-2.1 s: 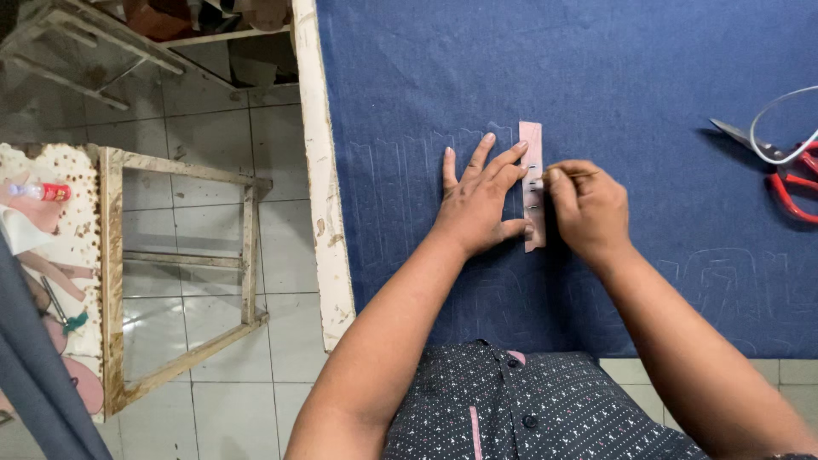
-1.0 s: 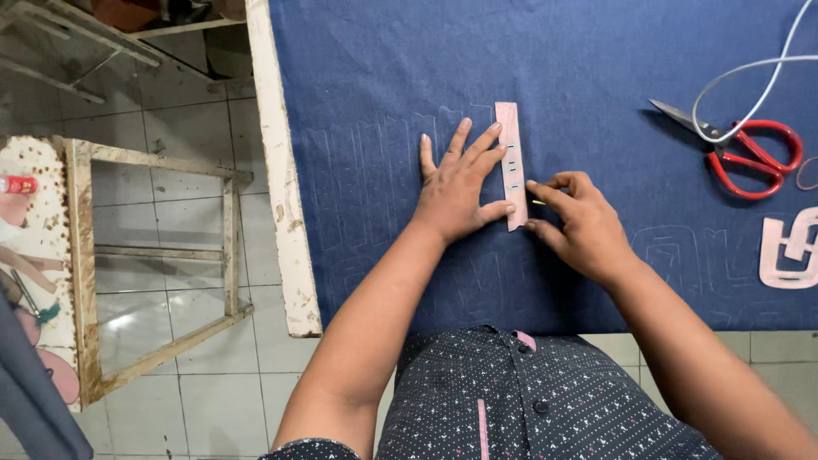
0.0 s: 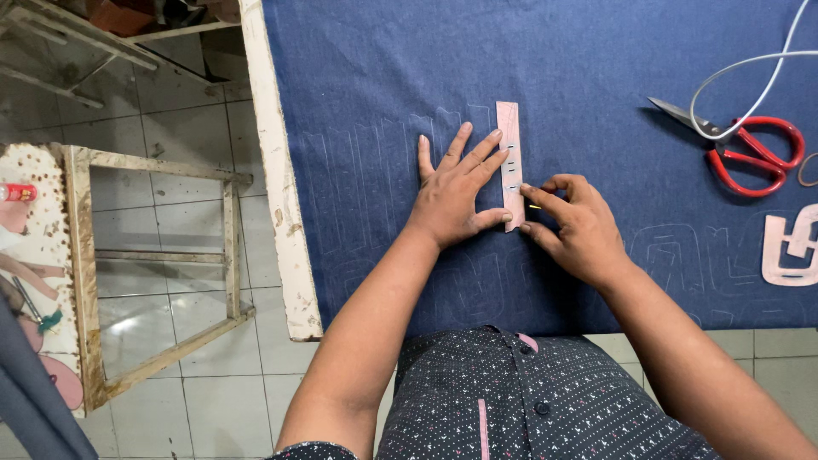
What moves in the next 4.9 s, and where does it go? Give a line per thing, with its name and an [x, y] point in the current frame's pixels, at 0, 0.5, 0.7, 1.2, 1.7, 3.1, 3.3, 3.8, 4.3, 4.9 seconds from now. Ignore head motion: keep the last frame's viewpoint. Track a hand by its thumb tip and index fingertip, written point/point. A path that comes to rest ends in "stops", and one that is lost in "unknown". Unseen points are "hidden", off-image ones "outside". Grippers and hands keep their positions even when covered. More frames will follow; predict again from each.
pink slotted strip template: [511, 166] [516, 159] [513, 146] [517, 140] [520, 158] [517, 169] stops
thin gold marking pen: [536, 207] [545, 148] [534, 133] [508, 97] [535, 104] [535, 238] [528, 242] [526, 238] [537, 216] [550, 191]
left hand: [508, 222]/[508, 152] [516, 202]/[512, 180] [531, 213]/[514, 199] [532, 204]/[525, 188] [522, 212]/[521, 178] [509, 215]/[516, 156] [508, 215]/[514, 160] [510, 184]/[513, 159] [505, 159]/[516, 161] [513, 206]/[511, 157]
right hand: [527, 230]/[525, 189] [545, 154]/[545, 141] [509, 161]/[510, 159] [509, 98]/[511, 98] [534, 103]/[539, 104] [534, 251]/[530, 238] [531, 255]/[527, 244] [525, 244]/[525, 237] [520, 218]/[519, 208] [546, 193]/[546, 188]

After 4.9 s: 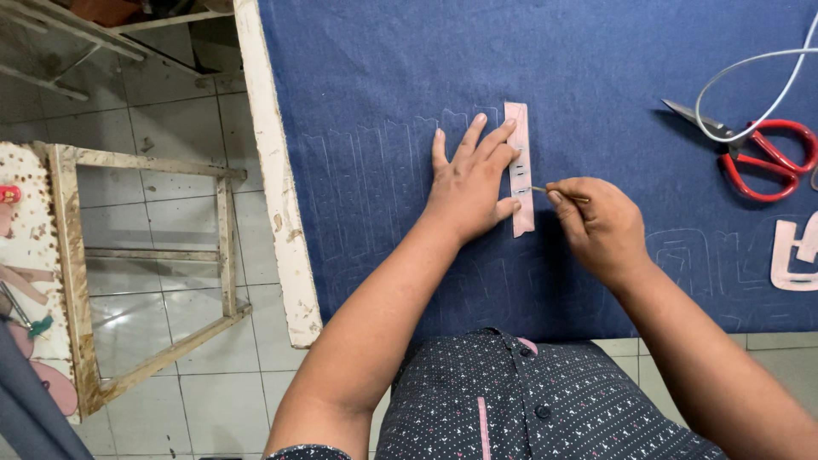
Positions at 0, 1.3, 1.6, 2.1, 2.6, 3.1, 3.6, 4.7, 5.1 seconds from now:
pink slotted strip template: [520, 170] [522, 168] [521, 169] [521, 168] [519, 167] [542, 165] [542, 164] [541, 164] [544, 154]
thin gold marking pen: [556, 193] [542, 178] [554, 167] [551, 151] [577, 173] hidden hidden [569, 220] [583, 173]
left hand: [517, 208]/[515, 157] [518, 206]/[512, 166] [517, 207]/[510, 169] [515, 208]/[510, 169] [515, 203]/[510, 166] [535, 203]/[534, 160] [534, 208]/[533, 152] [533, 216]/[540, 156] [538, 200]/[544, 179]
right hand: [553, 195]/[553, 190] [537, 180]/[540, 177] [545, 167]/[546, 163] [544, 148]/[547, 144] [589, 183]/[574, 169] [553, 233]/[557, 194] [552, 232]/[556, 193] [552, 232]/[555, 192] [578, 189]/[575, 169]

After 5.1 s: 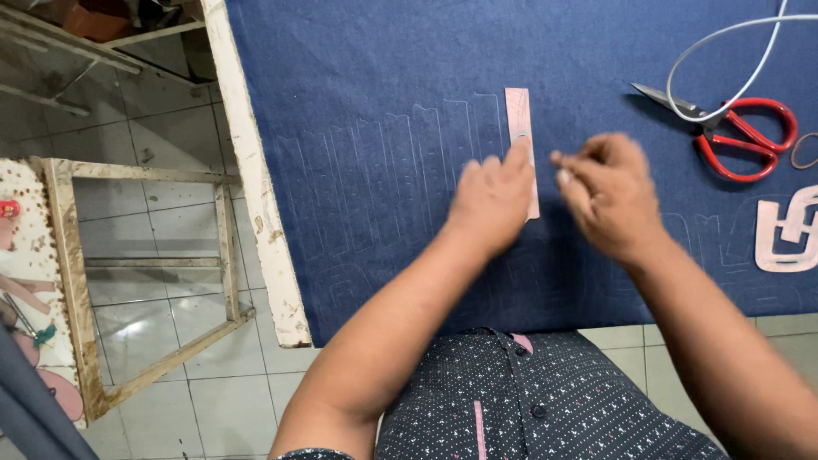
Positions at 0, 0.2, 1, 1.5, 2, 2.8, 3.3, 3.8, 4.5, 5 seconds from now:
thin gold marking pen: [562, 162] [532, 135] [523, 83] [548, 90] [560, 216] [540, 237] [534, 178] [563, 203] [565, 166] [562, 157]
left hand: [522, 192]/[527, 171] [541, 195]/[525, 163] [538, 202]/[534, 190] [534, 205]/[530, 176] [514, 191]/[525, 153] [517, 196]/[522, 162] [513, 158]/[519, 164] [521, 205]/[523, 157] [520, 202]/[517, 158] [523, 201]/[515, 164]
right hand: [558, 179]/[554, 159] [538, 146]/[539, 136] [529, 84]/[532, 86] [545, 92]/[554, 94] [562, 225]/[563, 219] [539, 246]/[541, 237] [533, 183]/[531, 178] [551, 204]/[551, 193] [552, 166]/[550, 162] [549, 154]/[549, 150]

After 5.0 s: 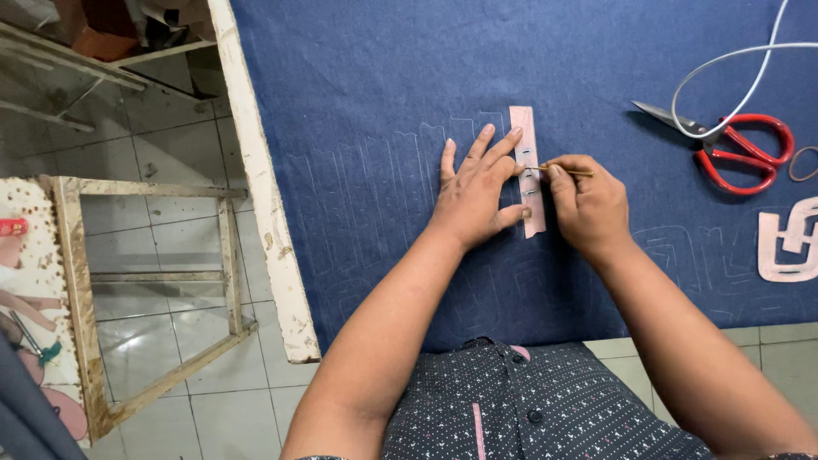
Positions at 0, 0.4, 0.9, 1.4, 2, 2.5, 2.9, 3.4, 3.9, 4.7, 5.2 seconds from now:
pink slotted strip template: [528, 171] [529, 171] [525, 171] [551, 169] [550, 168] [551, 168] [548, 158] [545, 134] [553, 145] [555, 164] [557, 173]
thin gold marking pen: [565, 171] [562, 154] [577, 168] [579, 219] [577, 221] [577, 220] [591, 144] [570, 120] [550, 98] [590, 231] [582, 238]
left hand: [527, 214]/[518, 178] [526, 215]/[518, 178] [521, 214]/[516, 174] [545, 209]/[546, 148] [547, 224]/[544, 153] [548, 221]/[554, 160] [558, 201]/[543, 170] [566, 200]/[543, 176] [563, 210]/[562, 193] [545, 206]/[554, 181] [546, 213]/[554, 162]
right hand: [553, 168]/[552, 164] [555, 151]/[553, 148] [589, 168]/[573, 161] [565, 229]/[567, 194] [565, 231]/[565, 193] [565, 230]/[565, 193] [585, 157]/[586, 143] [551, 162]/[553, 155] [553, 96]/[557, 98] [591, 238]/[593, 229] [583, 246]/[585, 240]

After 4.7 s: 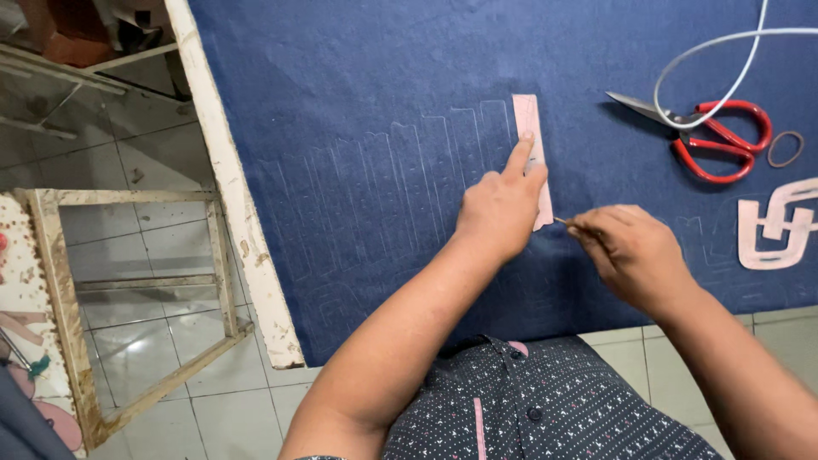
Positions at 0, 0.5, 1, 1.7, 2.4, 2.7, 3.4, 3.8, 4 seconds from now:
thin gold marking pen: [571, 224] [564, 232] [549, 243] [559, 236] [575, 190] [562, 189] [564, 164] [566, 142] [548, 148]
left hand: [527, 199]/[535, 174] [529, 206]/[534, 155] [525, 196]/[532, 158] [526, 180]/[532, 161] [528, 199]/[523, 158] [530, 198]/[524, 157] [531, 199]/[525, 156] [530, 199]/[526, 151] [531, 199]/[524, 145]
right hand: [573, 231]/[574, 222] [565, 240]/[567, 233] [551, 250]/[552, 240] [555, 240]/[561, 233] [571, 190]/[571, 185] [557, 190]/[559, 184] [557, 161]/[560, 158] [564, 138]/[567, 136] [546, 145]/[549, 141]

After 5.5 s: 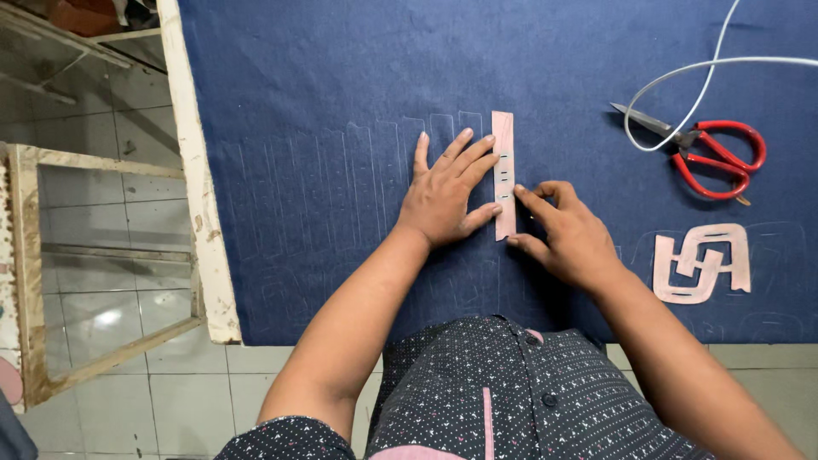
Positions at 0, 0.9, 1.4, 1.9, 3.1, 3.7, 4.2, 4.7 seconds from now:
thin gold marking pen: hidden hidden hidden hidden [524, 109] [530, 237] [528, 242] [514, 250]
left hand: [497, 209]/[495, 154] [496, 220]/[496, 161] [499, 220]/[507, 166] [520, 215]/[508, 179] [511, 212]/[511, 191] [499, 202]/[507, 170] [501, 222]/[506, 151] [502, 221]/[508, 153]
right hand: [514, 240]/[518, 190] [514, 238]/[516, 189] [517, 238]/[517, 191] [510, 161]/[513, 154] [523, 112]/[529, 110] [531, 245]/[533, 241] [535, 251]/[532, 240] [515, 262]/[510, 246]

